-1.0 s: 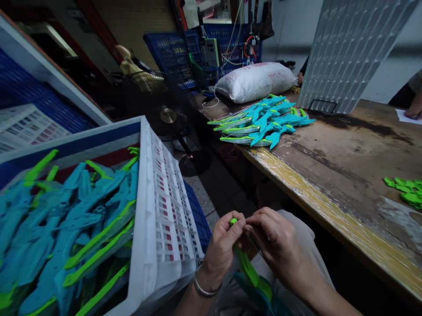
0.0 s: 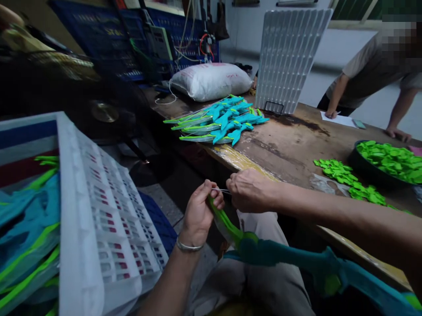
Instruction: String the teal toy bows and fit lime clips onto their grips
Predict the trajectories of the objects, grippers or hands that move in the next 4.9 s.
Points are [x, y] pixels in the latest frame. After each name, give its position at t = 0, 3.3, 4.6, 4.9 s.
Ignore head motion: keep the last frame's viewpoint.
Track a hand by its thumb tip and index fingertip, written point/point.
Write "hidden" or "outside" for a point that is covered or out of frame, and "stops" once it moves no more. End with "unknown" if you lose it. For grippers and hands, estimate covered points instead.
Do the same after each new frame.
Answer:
right hand: [233, 193]/[235, 191] [330, 188]/[332, 187] [258, 197]/[255, 193] [258, 196]/[254, 195]

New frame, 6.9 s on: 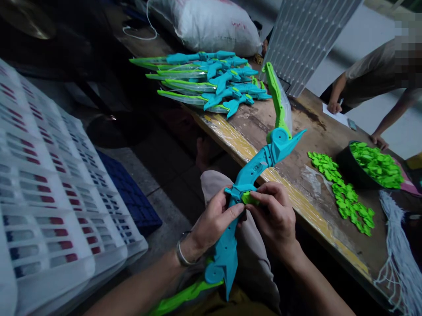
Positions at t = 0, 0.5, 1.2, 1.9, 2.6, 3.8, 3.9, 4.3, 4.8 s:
teal toy bow with lime tips: [239, 195] [242, 201] [255, 192] [228, 177] [231, 181] [242, 210] [243, 212] [249, 230] [272, 227]
lime plastic clip: [249, 198] [254, 208] [253, 197] hidden hidden hidden hidden hidden [262, 226]
lime plastic clip: hidden hidden hidden hidden [244, 185] [251, 216] [251, 220] hidden hidden
left hand: [246, 202]/[245, 194] [249, 208]/[242, 196] [258, 196]/[245, 185] [227, 178]/[244, 176] [231, 173]/[245, 181] [239, 194]/[244, 214] [239, 198]/[245, 218] [249, 216]/[247, 221] [275, 222]/[265, 212]
right hand: [252, 202]/[250, 196] [252, 214]/[255, 193] [266, 194]/[267, 188] [324, 164]/[332, 177] [247, 190]/[246, 179] [235, 225]/[244, 209] [234, 228]/[247, 212] [247, 230]/[250, 231] [284, 245]/[278, 231]

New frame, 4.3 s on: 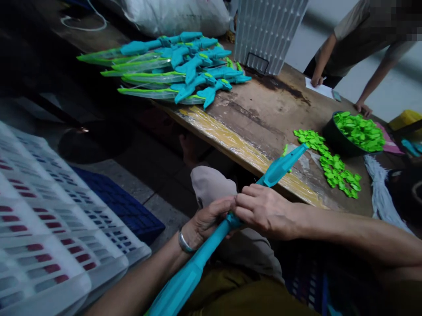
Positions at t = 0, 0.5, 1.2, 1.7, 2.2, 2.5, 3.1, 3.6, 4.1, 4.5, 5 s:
teal toy bow with lime tips: [233, 218] [260, 210] [255, 244] [238, 249] [222, 246] [257, 232] [257, 232] [253, 229] [263, 237] [264, 239] [251, 247]
white bowstring: hidden hidden hidden hidden hidden [272, 233] [317, 242] [334, 236] [324, 235] [321, 235] [318, 236]
lime plastic clip: hidden [252, 211] [249, 248] [247, 249] [245, 247] [243, 246] [241, 245] hidden hidden hidden [239, 251]
left hand: [236, 204]/[236, 209] [262, 204]/[255, 197] [253, 249]/[251, 234] [253, 256]/[248, 234] [255, 250]/[256, 237] [285, 211]/[291, 225] [303, 286]/[290, 303] [305, 240]/[310, 234] [317, 199]/[316, 208] [323, 200]/[315, 209] [324, 202]/[318, 212]
right hand: [234, 218]/[239, 218] [275, 223]/[268, 212] [370, 217]/[375, 223] unknown

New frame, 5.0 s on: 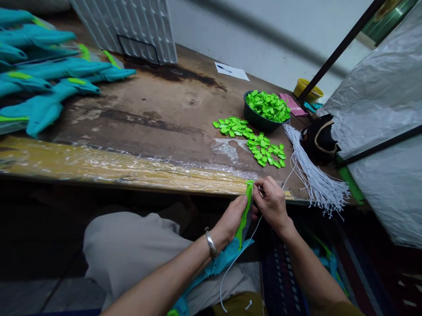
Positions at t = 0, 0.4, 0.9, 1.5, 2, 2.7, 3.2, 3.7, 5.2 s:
teal toy bow with lime tips: [185, 298] [177, 307] [167, 310] outside outside outside hidden hidden outside
white bowstring: [254, 233] [250, 247] [187, 280] outside hidden hidden hidden hidden hidden
lime plastic clip: [173, 312] [175, 315] outside hidden hidden hidden hidden hidden hidden
left hand: [252, 193]/[254, 202] [252, 215]/[253, 207] unknown

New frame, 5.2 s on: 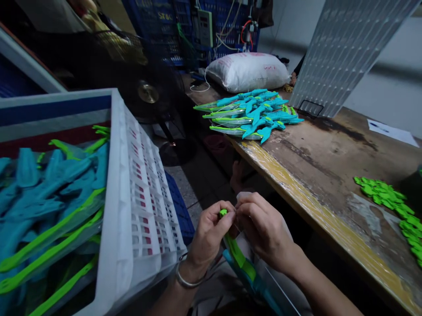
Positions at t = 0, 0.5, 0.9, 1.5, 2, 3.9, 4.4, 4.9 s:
teal toy bow with lime tips: [260, 288] [261, 291] [259, 293] [258, 293] [252, 281] hidden hidden hidden
white bowstring: [277, 285] [282, 293] [279, 299] [286, 299] [254, 221] hidden hidden hidden
left hand: [236, 211]/[234, 219] [239, 213]/[240, 218] [238, 212]/[240, 218] [240, 210]/[240, 220] [246, 200]/[242, 212] unknown
right hand: [241, 217]/[237, 222] [247, 214]/[246, 221] [244, 222]/[235, 214] [240, 220]/[239, 218] [266, 230]/[267, 239] [299, 235]/[297, 226] outside outside

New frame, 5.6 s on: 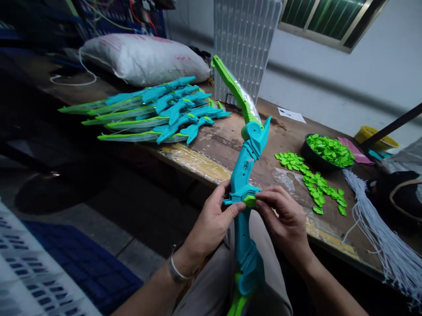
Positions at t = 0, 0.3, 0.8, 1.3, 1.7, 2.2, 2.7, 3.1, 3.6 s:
teal toy bow with lime tips: [241, 196] [237, 197] [243, 208] [229, 189] [231, 197] [230, 202] [234, 204] [234, 210] [241, 230]
lime plastic clip: [250, 201] [247, 201] [252, 213] [223, 185] hidden hidden hidden hidden hidden
left hand: [246, 200]/[243, 181] [245, 200]/[241, 181] [252, 209]/[246, 195] [233, 187]/[237, 186] [234, 195]/[249, 196] [233, 197]/[240, 207] [232, 195]/[237, 203] [238, 199]/[243, 214] [246, 215]/[246, 233]
right hand: [259, 200]/[254, 201] [255, 197]/[254, 194] [253, 210]/[254, 203] [297, 201]/[294, 204] [306, 205]/[300, 202] [242, 214]/[245, 220] [234, 217]/[236, 214] [242, 214]/[237, 208] [239, 228]/[242, 231]

